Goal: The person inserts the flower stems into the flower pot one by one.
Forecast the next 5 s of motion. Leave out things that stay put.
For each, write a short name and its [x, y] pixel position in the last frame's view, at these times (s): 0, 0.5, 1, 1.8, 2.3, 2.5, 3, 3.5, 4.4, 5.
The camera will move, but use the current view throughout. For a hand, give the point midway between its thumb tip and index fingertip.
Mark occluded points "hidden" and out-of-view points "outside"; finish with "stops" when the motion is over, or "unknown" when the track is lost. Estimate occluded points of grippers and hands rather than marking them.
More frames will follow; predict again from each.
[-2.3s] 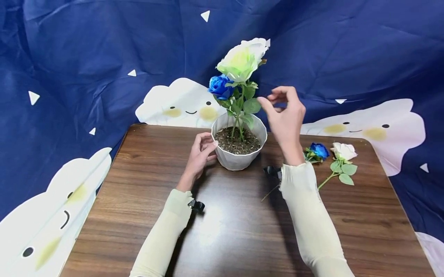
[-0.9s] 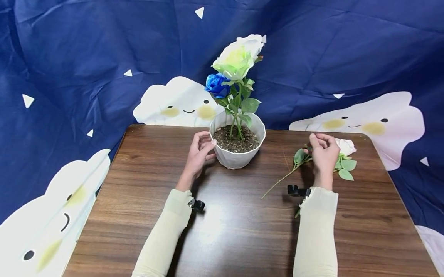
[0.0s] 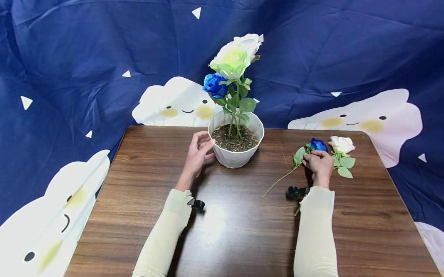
blue rose: [318, 145] [321, 145] [326, 132] [337, 120] [342, 114] [344, 109] [349, 95] [356, 83] [326, 68] [280, 76]
right hand: [311, 154] [312, 153] [316, 141] [324, 129] [328, 122] [328, 118] [330, 107] [335, 95] [307, 84] [274, 95]

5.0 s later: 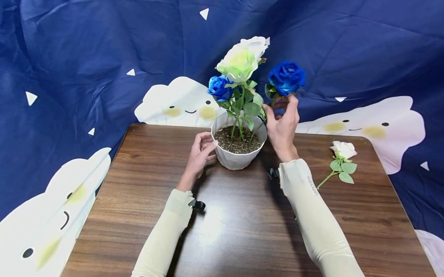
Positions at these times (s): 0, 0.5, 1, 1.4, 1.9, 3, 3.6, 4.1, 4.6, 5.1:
blue rose: [286, 79] [275, 77] [273, 74] [269, 74] [265, 77] [277, 68] stops
cream white rose: [343, 151] [343, 151] [343, 151] [343, 151] [343, 151] [343, 151] [343, 151] [343, 151] [343, 151] [352, 153]
right hand: [278, 98] [270, 102] [267, 101] [267, 102] [265, 105] [287, 111] [325, 126] [344, 141] [339, 166] [333, 172]

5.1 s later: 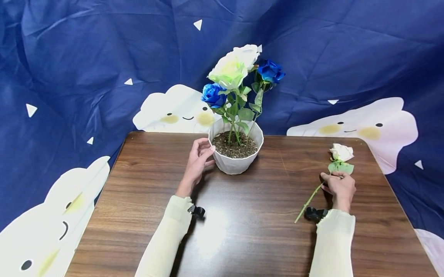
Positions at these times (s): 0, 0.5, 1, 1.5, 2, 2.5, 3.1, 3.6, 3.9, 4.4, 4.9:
cream white rose: [341, 154] [337, 151] [354, 145] [365, 128] [370, 125] [367, 116] [373, 100] [378, 81] [372, 68] [339, 59] [293, 53]
right hand: [329, 174] [331, 178] [332, 167] [334, 151] [325, 143] [323, 136] [332, 123] [333, 110] [327, 104] [304, 100] [282, 101]

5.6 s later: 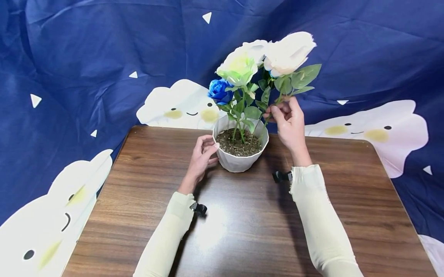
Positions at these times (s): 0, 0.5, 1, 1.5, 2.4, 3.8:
cream white rose: [287, 55] [278, 53] [280, 57] [273, 60] [274, 60] [290, 68]
right hand: [278, 104] [276, 104] [277, 106] [271, 108] [269, 112] [275, 122]

